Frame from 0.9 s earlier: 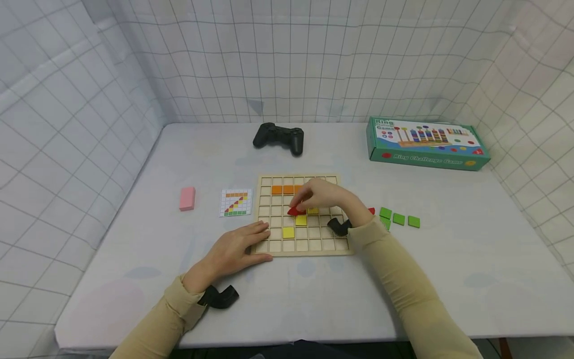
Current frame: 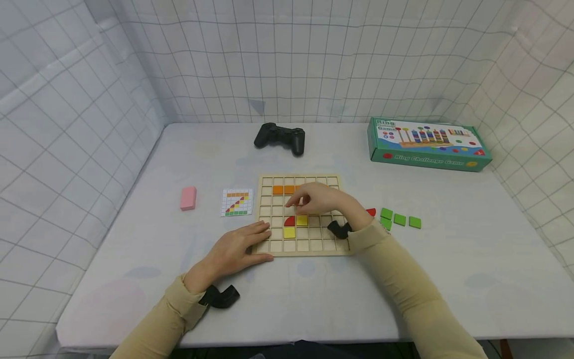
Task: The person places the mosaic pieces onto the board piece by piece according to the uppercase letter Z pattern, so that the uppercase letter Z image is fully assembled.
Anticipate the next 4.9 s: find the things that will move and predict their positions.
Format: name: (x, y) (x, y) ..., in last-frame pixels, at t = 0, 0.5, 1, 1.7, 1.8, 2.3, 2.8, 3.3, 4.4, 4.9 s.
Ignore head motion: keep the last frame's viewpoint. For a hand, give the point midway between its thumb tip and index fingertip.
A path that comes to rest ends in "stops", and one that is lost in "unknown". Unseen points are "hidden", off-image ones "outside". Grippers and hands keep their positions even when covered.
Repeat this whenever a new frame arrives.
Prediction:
red quarter-circle mosaic piece: (371, 211) (371, 211) (371, 211) (371, 211) (371, 211) (370, 213) (370, 213) (371, 212) (307, 209) (276, 225)
right hand: (283, 210) (321, 191) (346, 193) (355, 204) (355, 206) (358, 211) (358, 211) (359, 211) (299, 209) (270, 222)

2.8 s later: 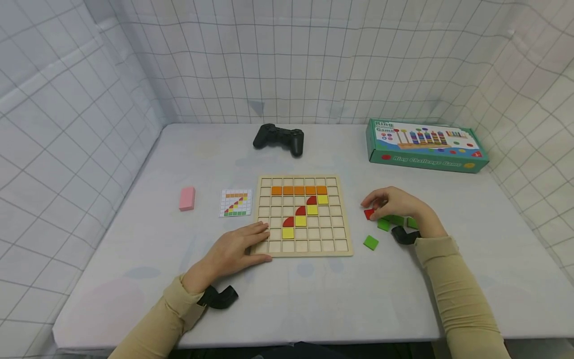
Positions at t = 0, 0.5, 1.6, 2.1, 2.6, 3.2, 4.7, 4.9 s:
red quarter-circle mosaic piece: (369, 213) (370, 212) (305, 209) (275, 226) (275, 235) stops
right hand: (357, 212) (358, 212) (298, 209) (269, 222) (268, 231) (286, 213) (354, 234) (355, 236)

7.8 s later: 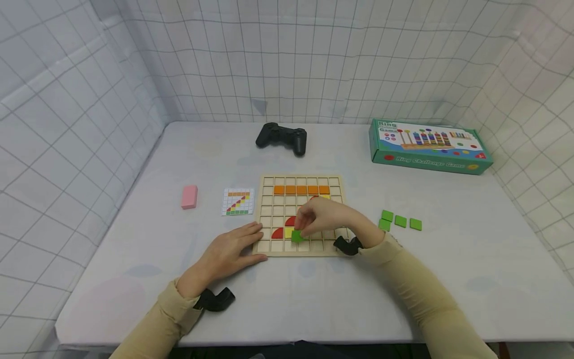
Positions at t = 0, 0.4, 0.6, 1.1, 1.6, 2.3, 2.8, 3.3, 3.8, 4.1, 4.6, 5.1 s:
green square mosaic piece: (297, 236) (279, 242) stops
right hand: (291, 233) (273, 239) (270, 240) (271, 237) (308, 208) (361, 195) (368, 198) (370, 203) (372, 209) stops

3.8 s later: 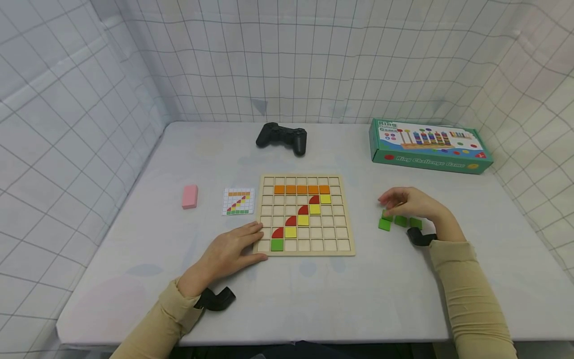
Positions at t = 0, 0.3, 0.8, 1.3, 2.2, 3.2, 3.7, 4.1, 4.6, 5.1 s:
green square mosaic piece: (387, 215) (387, 215) (386, 214) (386, 213) (355, 207) (292, 241) stops
right hand: (373, 209) (373, 211) (374, 212) (375, 212) (346, 208) (283, 236) (286, 236) (307, 223) (340, 214) (357, 208)

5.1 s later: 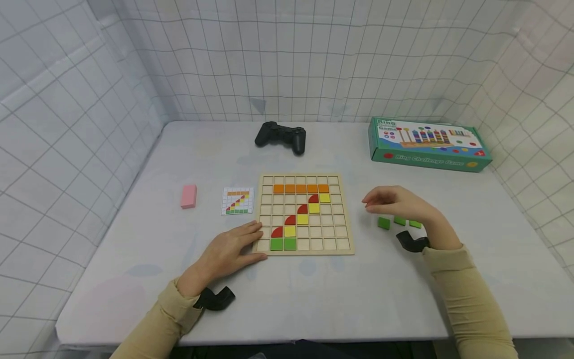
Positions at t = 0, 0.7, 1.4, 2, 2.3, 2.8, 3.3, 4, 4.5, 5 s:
green square mosaic piece: (384, 223) (384, 223) (384, 223) (383, 222) (383, 222) (365, 222) (323, 230) (304, 241) stops
right hand: (356, 207) (367, 209) (371, 215) (372, 220) (371, 222) (357, 221) (316, 225) (295, 235) (302, 231) (342, 209)

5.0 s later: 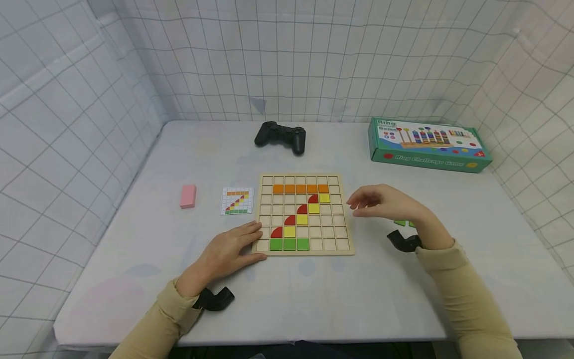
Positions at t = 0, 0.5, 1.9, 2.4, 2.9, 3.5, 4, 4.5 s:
green square mosaic piece: (399, 222) (399, 222) (399, 222) (400, 219) (399, 218) (393, 214) (361, 215) (330, 231)
right hand: (342, 210) (368, 204) (384, 208) (385, 213) (386, 214) (378, 214) (351, 218) (319, 228)

